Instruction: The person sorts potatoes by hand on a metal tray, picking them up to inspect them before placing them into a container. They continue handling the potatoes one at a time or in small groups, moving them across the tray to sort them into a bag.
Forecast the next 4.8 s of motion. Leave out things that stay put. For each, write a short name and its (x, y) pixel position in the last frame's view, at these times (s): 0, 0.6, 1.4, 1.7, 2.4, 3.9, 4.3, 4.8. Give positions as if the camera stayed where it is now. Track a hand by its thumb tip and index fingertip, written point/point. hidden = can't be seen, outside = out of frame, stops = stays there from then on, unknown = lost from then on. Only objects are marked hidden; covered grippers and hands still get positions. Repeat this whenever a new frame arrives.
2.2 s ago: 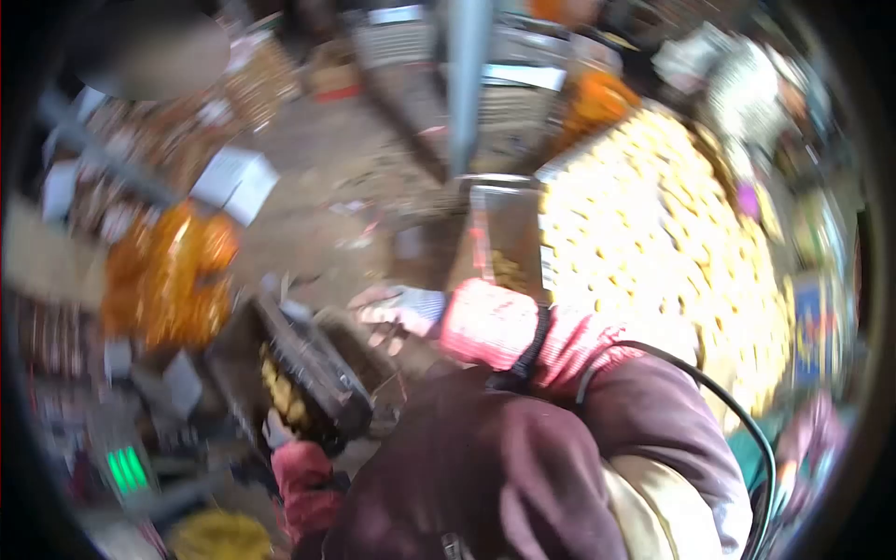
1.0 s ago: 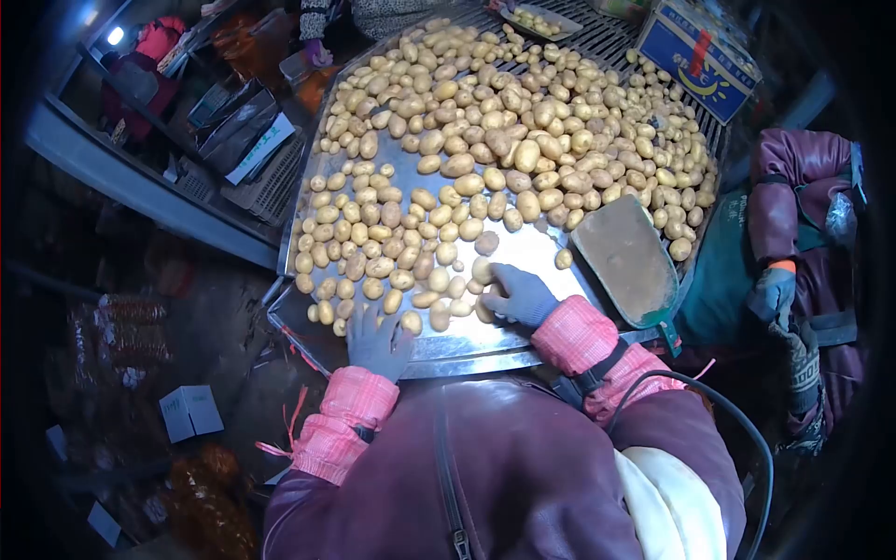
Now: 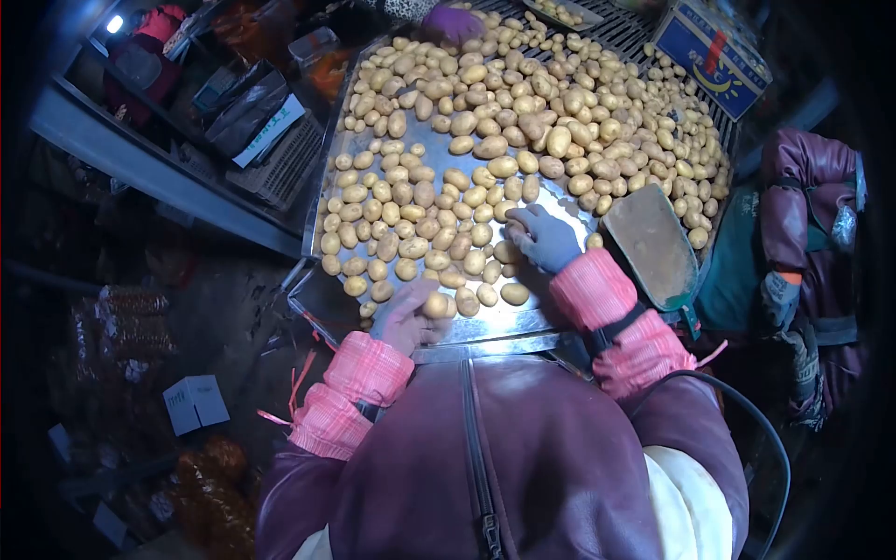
oval yellow potato: (435, 305) (407, 321) (410, 323) stops
scrap of dry debris: hidden hidden hidden hidden (462, 266) (492, 264) (595, 375) hidden
left hand: (413, 291)/(435, 288) (426, 321)/(427, 316) (428, 323)/(429, 314) stops
right hand: (510, 237)/(507, 217) (467, 252)/(464, 235) (551, 234)/(548, 223) (494, 246)/(497, 229) (601, 348)/(610, 335) (492, 244)/(497, 244) (597, 370)/(602, 372) (537, 286)/(543, 284)

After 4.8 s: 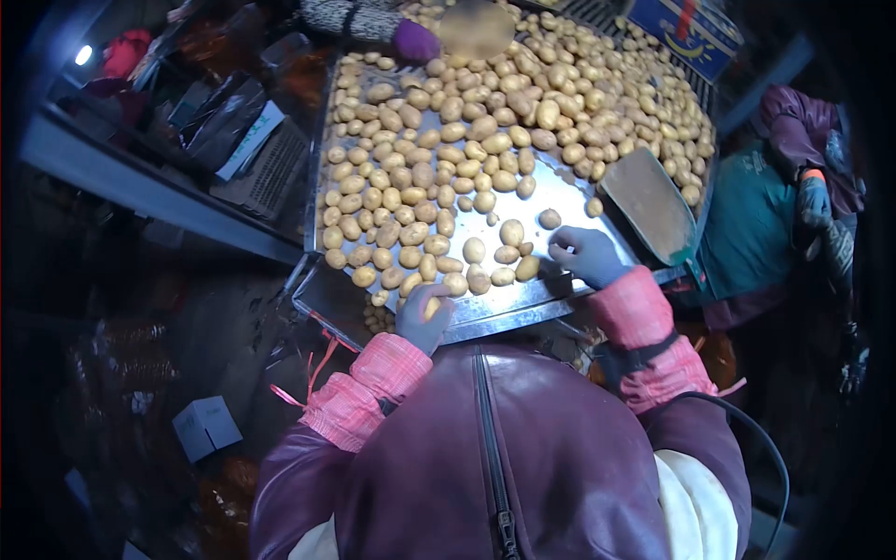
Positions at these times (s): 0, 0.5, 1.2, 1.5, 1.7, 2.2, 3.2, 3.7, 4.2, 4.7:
oval yellow potato: (431, 307) hidden hidden hidden hidden hidden hidden (399, 303) (378, 309) (372, 308)
handful of yellow potatoes: hidden hidden hidden hidden hidden hidden hidden (400, 266) (364, 280) (366, 284)
left hand: (451, 305)/(448, 295) (433, 300)/(436, 294) (448, 298)/(451, 292) (446, 301)/(445, 294) (447, 295)/(449, 289) (445, 292)/(451, 289) (438, 299)/(442, 291) (396, 260)/(406, 249) (339, 276)/(373, 260) (330, 284)/(368, 255)
right hand: (549, 252)/(553, 249) (499, 240)/(496, 226) (466, 113)/(458, 55) unknown

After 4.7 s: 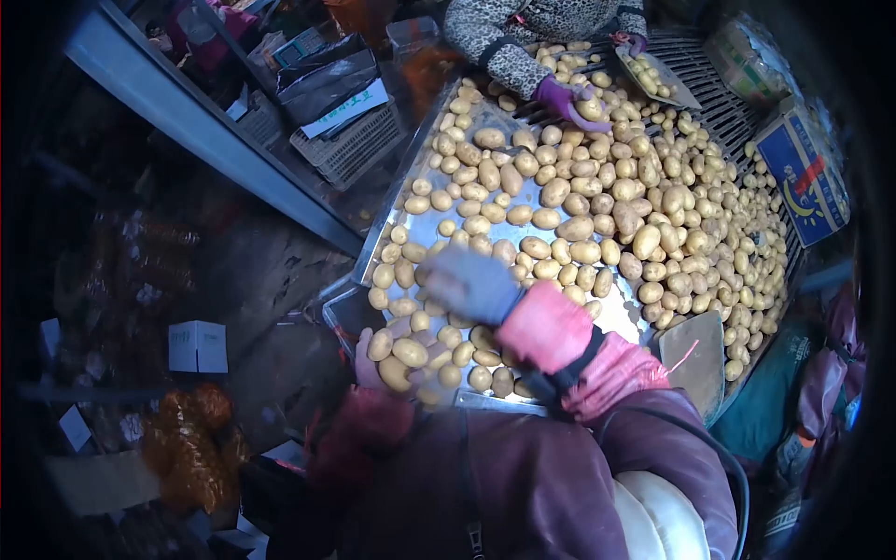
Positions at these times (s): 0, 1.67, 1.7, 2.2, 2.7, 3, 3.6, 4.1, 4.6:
oval yellow potato: (395, 374) (396, 369) (395, 368) (400, 375) (397, 381) (396, 384) (403, 385) (404, 392) (409, 397)
handful of yellow potatoes: (399, 349) (399, 331) (398, 331) (409, 341) (407, 349) (411, 352) (416, 354) (420, 361) (427, 365)
pair of pale potatoes: hidden hidden hidden hidden hidden hidden (560, 266) (581, 242) (762, 162)
left hand: (364, 333)/(412, 322) (397, 323)/(433, 328) (411, 323)/(441, 336) (370, 328)/(415, 312) (373, 331)/(421, 321) (364, 331)/(422, 318) (374, 330)/(427, 329) (377, 336)/(430, 335) (427, 351)/(444, 353)
right hand: (433, 298)/(421, 275) (423, 341)/(419, 308) (422, 345)/(418, 312) (487, 270)/(483, 256) (551, 246)/(549, 237) (496, 275)/(496, 257) (557, 264)/(563, 252) (571, 255)/(576, 239) (726, 154)/(783, 140)

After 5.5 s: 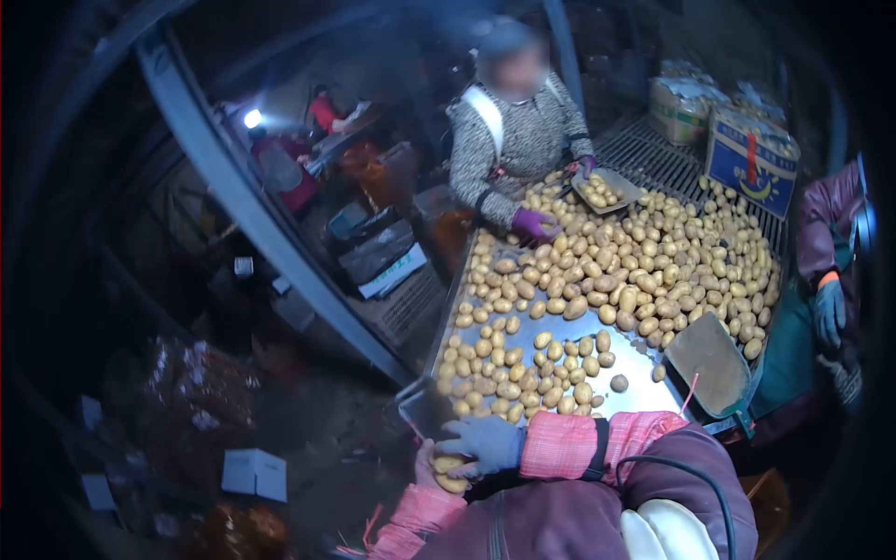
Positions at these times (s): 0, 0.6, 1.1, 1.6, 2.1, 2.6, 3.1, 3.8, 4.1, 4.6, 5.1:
oval yellow potato: (452, 482) outside hidden hidden hidden hidden hidden hidden hidden hidden hidden
handful of yellow potatoes: (449, 463) outside hidden hidden hidden hidden hidden hidden hidden hidden hidden
round yellow potato: hidden hidden hidden hidden hidden hidden hidden (508, 412) (477, 434) (468, 439) (470, 442)
left hand: (422, 441)/(453, 431) outside/(350, 559) outside (409, 499)/(394, 481) (535, 439)/(530, 412) (507, 428)/(501, 408) (545, 437)/(547, 406) (495, 409)/(506, 398) (487, 417)/(499, 412) (469, 418)/(484, 415) (482, 433)/(483, 417)
right hand: (453, 475)/(438, 449) outside outside (488, 494)/(486, 481) (572, 426)/(573, 418) (572, 369)/(569, 348) (617, 388)/(617, 374) (529, 401)/(527, 378) (555, 387)/(562, 355) (500, 427)/(481, 388) (476, 351)/(467, 335)

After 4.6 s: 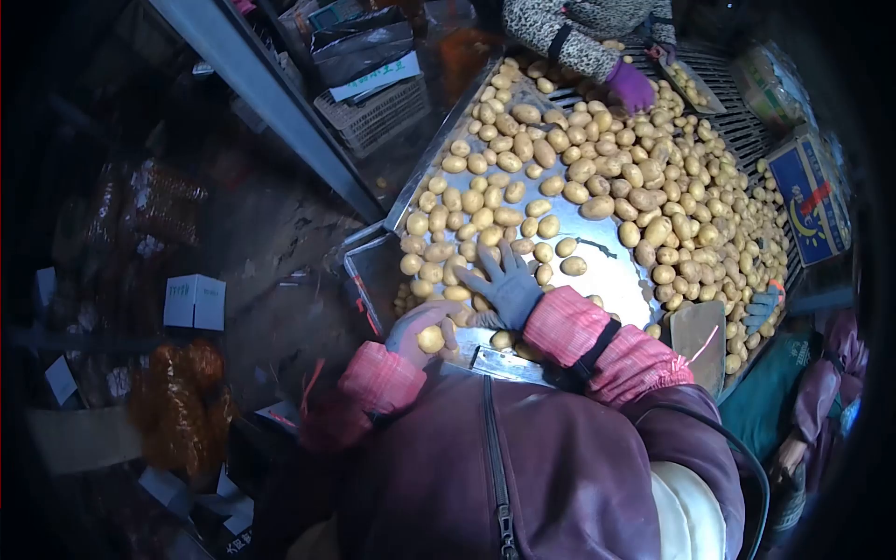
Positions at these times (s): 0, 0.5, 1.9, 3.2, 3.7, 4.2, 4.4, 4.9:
round yellow potato: (431, 339) (431, 339) (437, 303) (437, 317) (466, 349) (479, 360) stops
pair of large potatoes: hidden hidden (519, 155) (512, 138) (618, 229) (686, 404) (677, 479) (660, 520)
left hand: (438, 311)/(457, 310) (448, 330)/(455, 309) (436, 263)/(458, 264) (442, 278)/(460, 279) (492, 315)/(496, 313) (508, 333)/(514, 328) (506, 331)/(510, 323) (516, 336)/(516, 328)
right hand: (471, 325)/(461, 267) (467, 213)/(461, 188) (469, 229)/(464, 200) (514, 147)/(514, 121) (662, 204)/(603, 195) (695, 393)/(674, 392) (683, 469)/(677, 466) (673, 518)/(672, 521)

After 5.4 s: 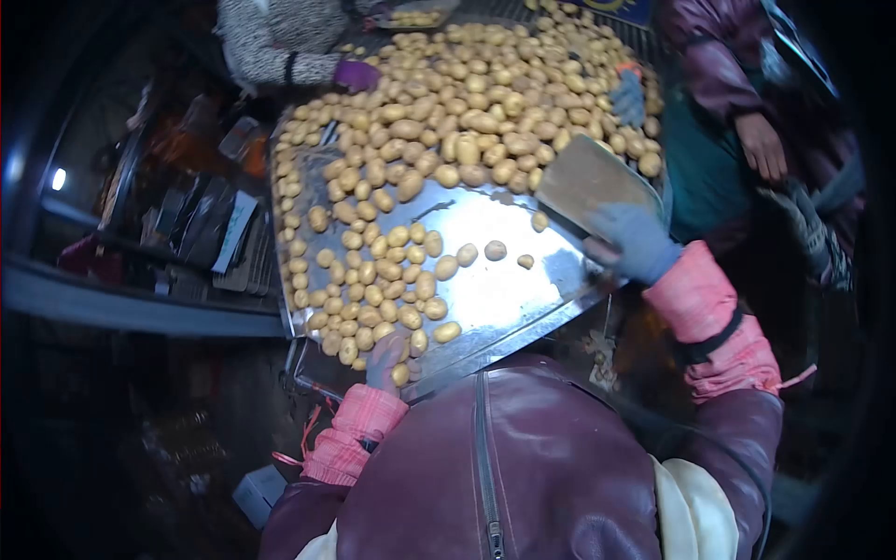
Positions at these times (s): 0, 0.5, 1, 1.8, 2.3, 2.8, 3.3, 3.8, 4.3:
round yellow potato: (400, 374) (373, 382) (395, 376) hidden hidden (392, 374) (396, 378) (399, 379) (393, 375)
handful of large potatoes: hidden hidden (384, 195) (350, 211) (327, 188) (330, 144) (500, 182) (726, 307) hidden
left hand: (397, 341)/(407, 335) (361, 349)/(376, 339) (397, 347)/(404, 337) (388, 336)/(406, 341) (389, 339)/(403, 331) (391, 341)/(405, 333) (389, 345)/(408, 344) (388, 342)/(407, 339) (386, 333)/(407, 338)
right hand: (593, 248)/(589, 220) (408, 205)/(396, 190) (375, 197)/(375, 193) (358, 218)/(352, 210) (315, 199)/(306, 174) (308, 140)/(313, 127) (482, 148)/(472, 155) (745, 283)/(738, 282) (780, 305)/(770, 298)

